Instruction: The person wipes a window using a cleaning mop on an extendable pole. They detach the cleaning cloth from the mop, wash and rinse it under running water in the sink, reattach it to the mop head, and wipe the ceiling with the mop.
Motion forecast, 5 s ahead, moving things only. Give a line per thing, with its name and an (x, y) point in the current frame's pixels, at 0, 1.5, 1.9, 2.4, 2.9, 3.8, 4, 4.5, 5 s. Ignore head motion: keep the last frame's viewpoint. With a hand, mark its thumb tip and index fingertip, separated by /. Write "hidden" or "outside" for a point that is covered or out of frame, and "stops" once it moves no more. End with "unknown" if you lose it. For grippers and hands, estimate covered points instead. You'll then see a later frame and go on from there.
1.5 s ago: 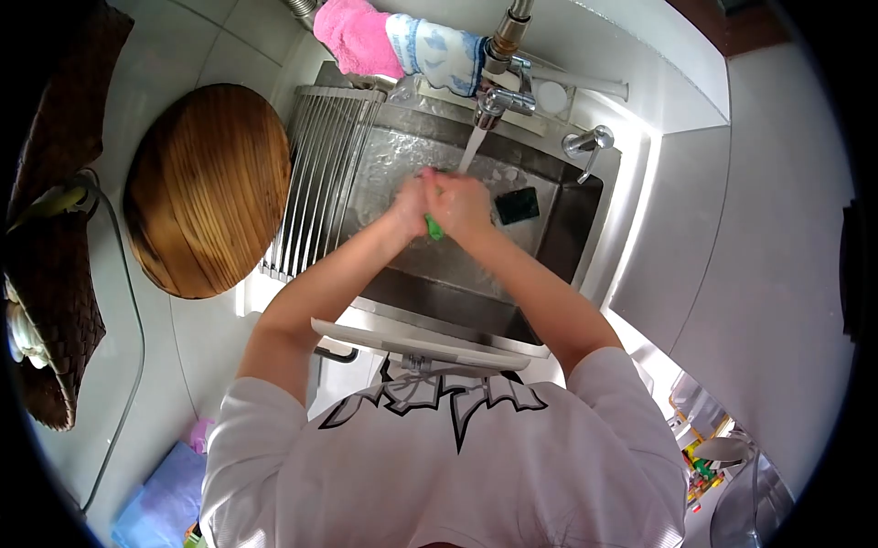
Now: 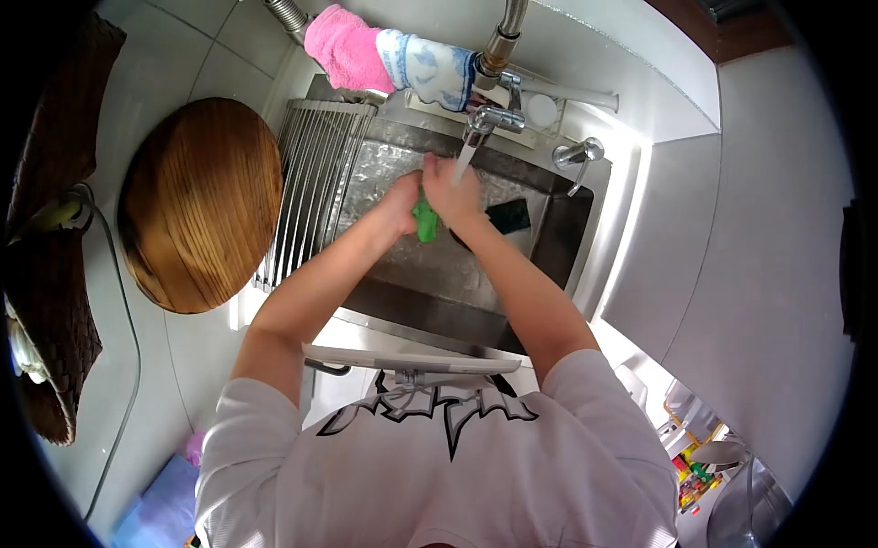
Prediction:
green cleaning cloth: (425, 219) (435, 240) (429, 231) (437, 211) (437, 214) (435, 207) (432, 209) (451, 206) (438, 180)
left hand: (428, 171)/(447, 176) (440, 192)/(456, 201) (428, 178)/(447, 183) (414, 183)/(429, 191) (416, 182)/(441, 195) (418, 178)/(433, 191) (394, 194)/(402, 196) (440, 199)/(448, 183) (404, 170)/(412, 157)
right hand: (433, 155)/(437, 171) (424, 172)/(436, 188) (417, 178)/(429, 190) (482, 180)/(465, 177) (473, 189)/(463, 189) (461, 156)/(463, 170) (451, 184)/(451, 175) (435, 199)/(434, 182) (476, 183)/(472, 170)

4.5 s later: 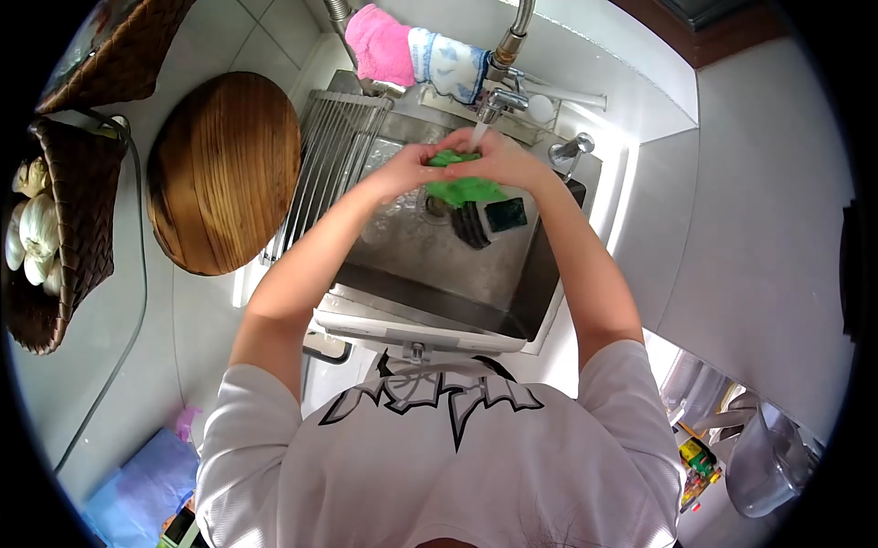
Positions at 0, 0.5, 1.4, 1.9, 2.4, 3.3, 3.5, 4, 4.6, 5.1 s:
green cleaning cloth: (461, 182) (451, 160) (462, 177) (434, 225) (451, 194) (460, 190) (455, 191) (477, 181) (443, 183) (471, 175)
left hand: (451, 177)/(458, 166) (421, 148)/(428, 139) (446, 191)/(455, 194) (447, 182)/(454, 199) (426, 221)/(421, 221) (466, 188)/(476, 191) (461, 199)/(469, 203) (461, 183)/(470, 164) (437, 176)/(450, 188) (463, 183)/(457, 162)
right hand: (450, 171)/(448, 159) (484, 162)/(479, 154) (494, 139)/(505, 131) (442, 174)/(451, 182) (486, 156)/(484, 167) (473, 187)/(473, 156) (469, 194)/(461, 165) (476, 194)/(469, 185) (460, 178)/(449, 152) (480, 181)/(475, 152)

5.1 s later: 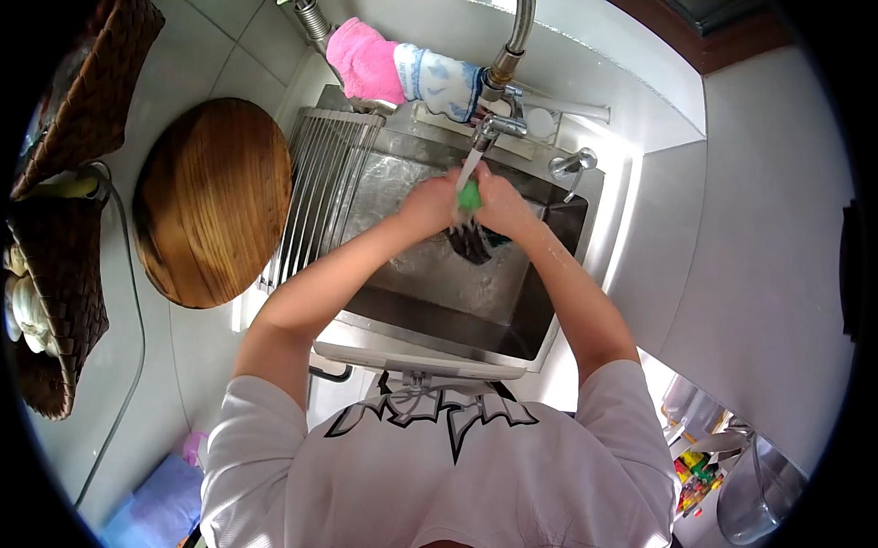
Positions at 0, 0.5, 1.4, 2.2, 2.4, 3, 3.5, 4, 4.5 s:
green cleaning cloth: (468, 196) (411, 254) (359, 228) (453, 269) (453, 296) (440, 345) (404, 400) (484, 314) (571, 478)
left hand: (460, 205)/(453, 182) (403, 261)/(404, 243) (358, 219)/(369, 226) (431, 262)/(432, 249) (425, 262)/(432, 257) (441, 312)/(474, 287) (524, 481)/(528, 426) (387, 190)/(397, 173) (143, 536)/(180, 361)
right hand: (477, 202)/(472, 171) (416, 283)/(400, 274) (380, 140)/(393, 98) (468, 297)/(468, 249) (491, 330)/(497, 304) (530, 342)/(538, 326) (455, 382)/(462, 318) (638, 329)/(643, 304) (764, 442)/(766, 394)

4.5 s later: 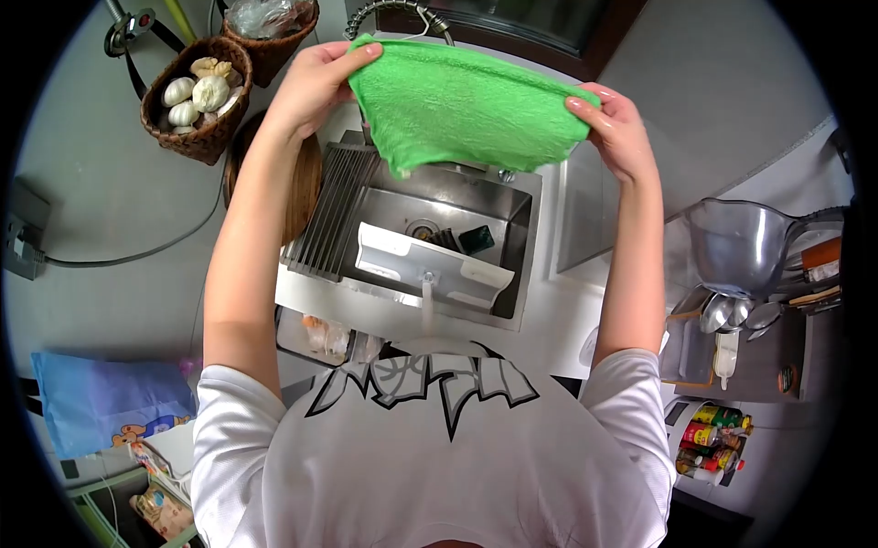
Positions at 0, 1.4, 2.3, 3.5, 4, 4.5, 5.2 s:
green cleaning cloth: (466, 107) (430, 250) (422, 230) (464, 183) (435, 267) stops
white flat mop with pole: (432, 264) (432, 264) (432, 264) (432, 264) (432, 264) (432, 264) (436, 287)
left hand: (376, 50)/(385, 58) (354, 227)/(362, 225) (421, 215)/(420, 203) (387, 165)/(393, 160) (361, 273)/(378, 264) (367, 294)/(380, 287) (390, 266)/(392, 254)
right hand: (571, 100)/(563, 97) (488, 238)/(487, 233) (414, 242)/(425, 205) (544, 186)/(537, 177) (512, 297)/(496, 282) (506, 306)/(501, 291) (491, 263)/(487, 244)

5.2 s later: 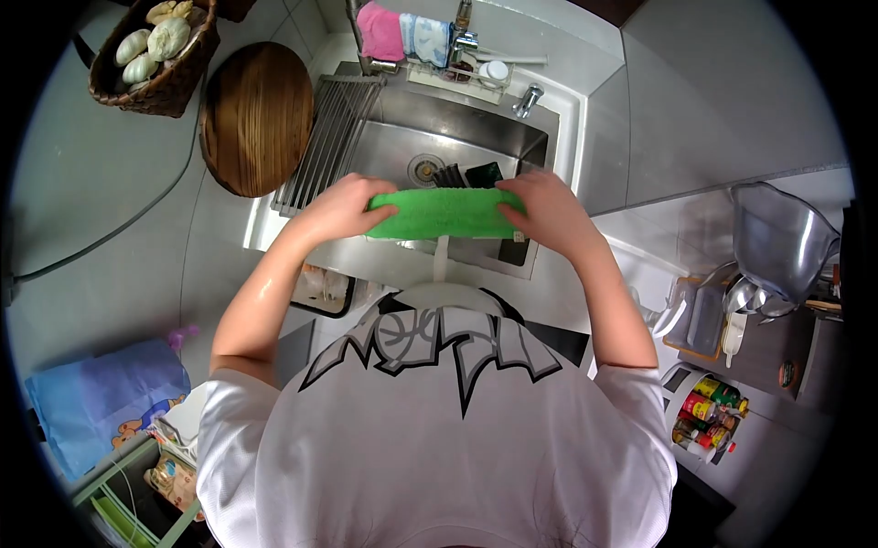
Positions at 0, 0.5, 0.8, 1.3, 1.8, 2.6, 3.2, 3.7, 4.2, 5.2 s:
left hand: (390, 212)/(393, 198) (385, 202)/(384, 192) (385, 195)/(388, 185) (381, 205)/(386, 187) (367, 216)/(372, 169) (351, 228)/(351, 217) (383, 252)/(388, 216) (392, 248)/(395, 237) (381, 241)/(379, 227) (386, 242)/(374, 210)
right hand: (509, 211)/(504, 188) (506, 206)/(502, 195) (512, 208)/(503, 191) (498, 212)/(489, 191) (491, 249)/(490, 222) (511, 263)/(515, 255) (535, 236)/(538, 216) (539, 241)/(550, 220) (511, 247)/(525, 223) (505, 237)/(514, 212)

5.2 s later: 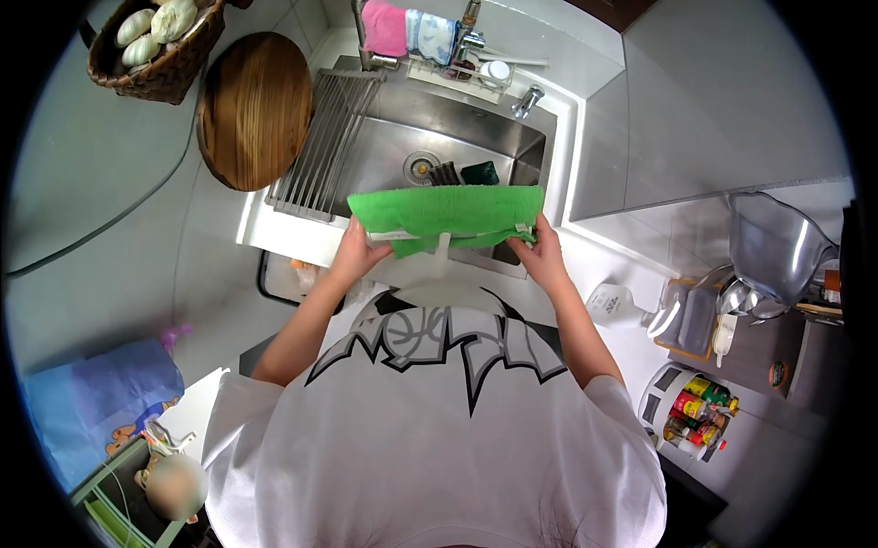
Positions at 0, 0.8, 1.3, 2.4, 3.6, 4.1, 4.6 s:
white flat mop with pole: (444, 233) (443, 234) (446, 233) (443, 231) (424, 226) (441, 232) (445, 237)
left hand: (385, 239)/(375, 207) (360, 233)/(355, 232) (372, 240)/(370, 210) (361, 232)/(369, 225) (375, 212)/(360, 200) (378, 221)/(380, 198) (384, 217)/(378, 202)
right hand: (507, 237)/(516, 212) (501, 248)/(503, 224) (495, 244)/(501, 227) (492, 244)/(523, 197) (383, 221)/(373, 162) (491, 228)/(492, 190) (485, 237)/(490, 206)

